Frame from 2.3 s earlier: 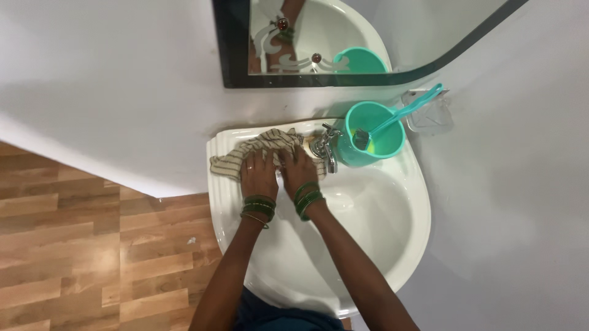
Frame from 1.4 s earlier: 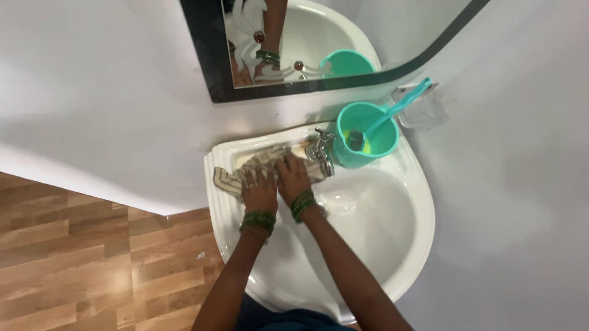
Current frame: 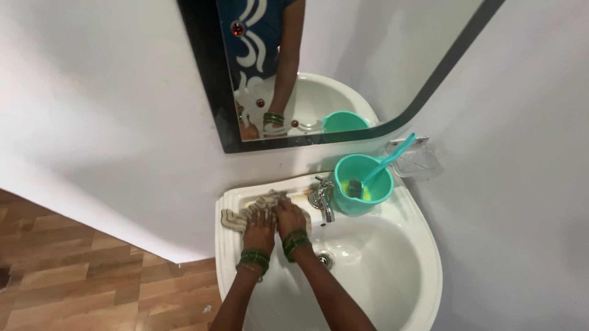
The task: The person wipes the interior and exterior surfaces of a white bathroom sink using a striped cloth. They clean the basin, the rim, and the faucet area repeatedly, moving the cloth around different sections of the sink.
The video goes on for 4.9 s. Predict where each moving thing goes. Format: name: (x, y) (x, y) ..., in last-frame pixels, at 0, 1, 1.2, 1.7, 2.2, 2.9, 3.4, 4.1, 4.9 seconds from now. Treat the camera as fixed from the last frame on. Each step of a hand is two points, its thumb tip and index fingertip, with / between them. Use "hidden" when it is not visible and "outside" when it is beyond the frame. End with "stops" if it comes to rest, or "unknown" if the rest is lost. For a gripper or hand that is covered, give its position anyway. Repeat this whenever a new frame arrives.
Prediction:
striped cloth: (265, 210) (265, 205) (267, 209) (261, 209) (259, 223) (264, 279) (302, 329) outside (254, 276)
left hand: (271, 224)/(269, 210) (269, 217)/(267, 205) (269, 225)/(269, 210) (270, 224)/(267, 211) (268, 248)/(265, 224) (290, 311)/(275, 291) outside outside (260, 297)/(238, 276)
right hand: (281, 216)/(274, 207) (283, 210)/(273, 202) (285, 216)/(276, 208) (279, 213)/(272, 204) (274, 233)/(271, 222) (281, 291)/(280, 268) outside/(312, 317) outside (258, 279)/(267, 257)

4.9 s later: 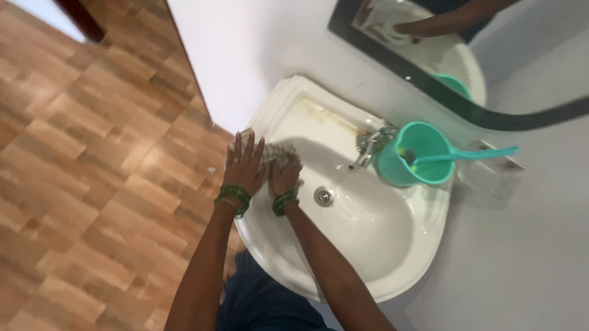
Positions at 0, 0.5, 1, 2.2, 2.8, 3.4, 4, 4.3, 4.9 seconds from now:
striped cloth: (271, 153) (259, 155) (257, 203) (294, 215) (285, 155) (268, 208) (290, 229) (287, 197) (308, 184)
left hand: (266, 168)/(261, 137) (253, 163)/(239, 136) (256, 217)/(236, 195) (295, 233)/(287, 213) (281, 169)/(284, 155) (284, 226)/(285, 216) (281, 239)/(276, 231) (281, 219)/(281, 212) (304, 216)/(309, 190)
right hand: (272, 159)/(290, 151) (255, 157)/(273, 151) (254, 207)/(269, 200) (286, 226)/(306, 205) (268, 166)/(285, 149) (265, 226)/(262, 212) (286, 241)/(290, 224) (280, 213)/(282, 187) (316, 194)/(313, 175)

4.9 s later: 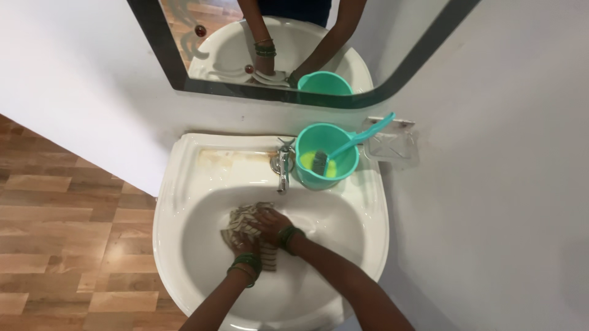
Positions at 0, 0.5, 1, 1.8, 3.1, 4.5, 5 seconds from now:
striped cloth: (249, 230) (308, 244) (231, 279) (242, 194) (327, 213) (299, 292) (244, 305)
left hand: (260, 262)/(254, 234) (307, 279)/(312, 268) (234, 293)/(236, 287) (232, 206)/(229, 183) (327, 246)/(325, 220) (296, 296)/(293, 287) (241, 301)/(233, 298)
right hand: (260, 236)/(249, 220) (312, 264)/(312, 237) (240, 299)/(239, 287) (237, 196)/(258, 193) (330, 221)/(331, 205) (299, 299)/(319, 286) (244, 305)/(253, 292)

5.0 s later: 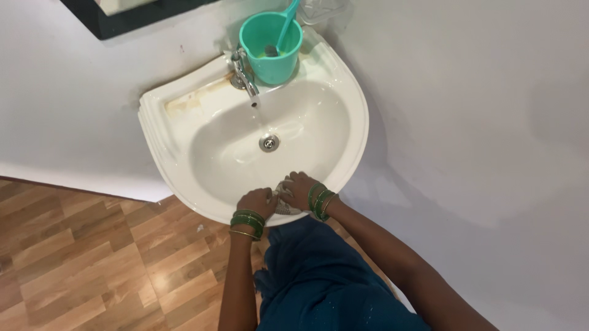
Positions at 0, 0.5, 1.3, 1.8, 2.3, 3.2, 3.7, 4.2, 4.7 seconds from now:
striped cloth: (281, 199) (273, 173) (302, 132) (307, 183) (319, 192) (349, 80) (332, 45) (339, 44) (363, 93)
left hand: (277, 196)/(270, 200) (297, 186)/(279, 162) (308, 155)/(305, 143) (307, 189)/(301, 187) (309, 202)/(309, 192) (368, 88)/(349, 75) (362, 48)/(342, 36) (364, 53)/(343, 39) (389, 105)/(372, 89)
right hand: (281, 196)/(283, 187) (277, 187)/(270, 173) (316, 137)/(311, 119) (312, 183)/(319, 179) (325, 195)/(325, 182) (355, 85)/(357, 53) (340, 57)/(346, 29) (341, 51)/(350, 27) (366, 104)/(374, 80)

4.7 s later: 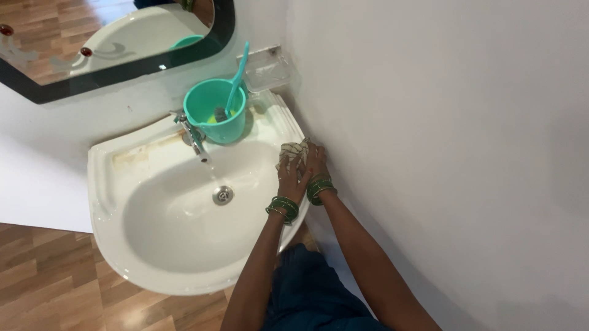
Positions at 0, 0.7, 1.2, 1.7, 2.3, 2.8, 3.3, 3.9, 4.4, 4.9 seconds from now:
striped cloth: (293, 156) (296, 189) (268, 130) (252, 108) (270, 131) (279, 194) (292, 192) (297, 169) (270, 247) (247, 272)
left hand: (312, 171)/(298, 154) (310, 208)/(297, 190) (286, 137)/(274, 121) (271, 96)/(258, 87) (296, 144)/(284, 129) (300, 221)/(285, 201) (289, 207)/(279, 193) (303, 181)/(298, 173) (280, 262)/(268, 241) (256, 267)/(246, 253)
right hand: (299, 165)/(307, 143) (305, 186)/(315, 166) (278, 135)/(282, 110) (260, 99)/(264, 84) (290, 137)/(289, 113) (289, 197)/(299, 175) (300, 200)/(305, 169) (300, 169)/(299, 141) (287, 240)/(285, 216) (264, 270)/(265, 243)

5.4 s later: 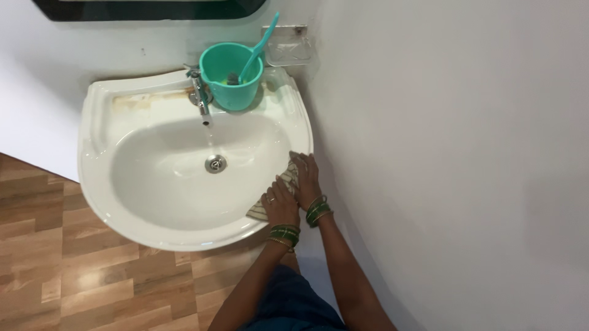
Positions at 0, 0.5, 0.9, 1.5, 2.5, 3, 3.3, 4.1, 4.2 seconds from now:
striped cloth: (279, 188) (295, 163) (275, 197) (217, 256) (286, 203) (224, 242) (186, 252) (224, 239) (226, 240)
left hand: (291, 197)/(276, 177) (306, 176)/(293, 158) (280, 208)/(270, 183) (226, 268)/(216, 241) (292, 214)/(287, 189) (230, 246)/(229, 224) (195, 259)/(195, 232) (236, 251)/(232, 225) (224, 250)/(225, 228)
right hand: (290, 183)/(294, 157) (304, 160)/(309, 134) (282, 191)/(297, 164) (231, 271)/(224, 249) (303, 205)/(291, 177) (246, 250)/(232, 220) (207, 263)/(195, 233) (249, 244)/(244, 217) (239, 248)/(235, 223)

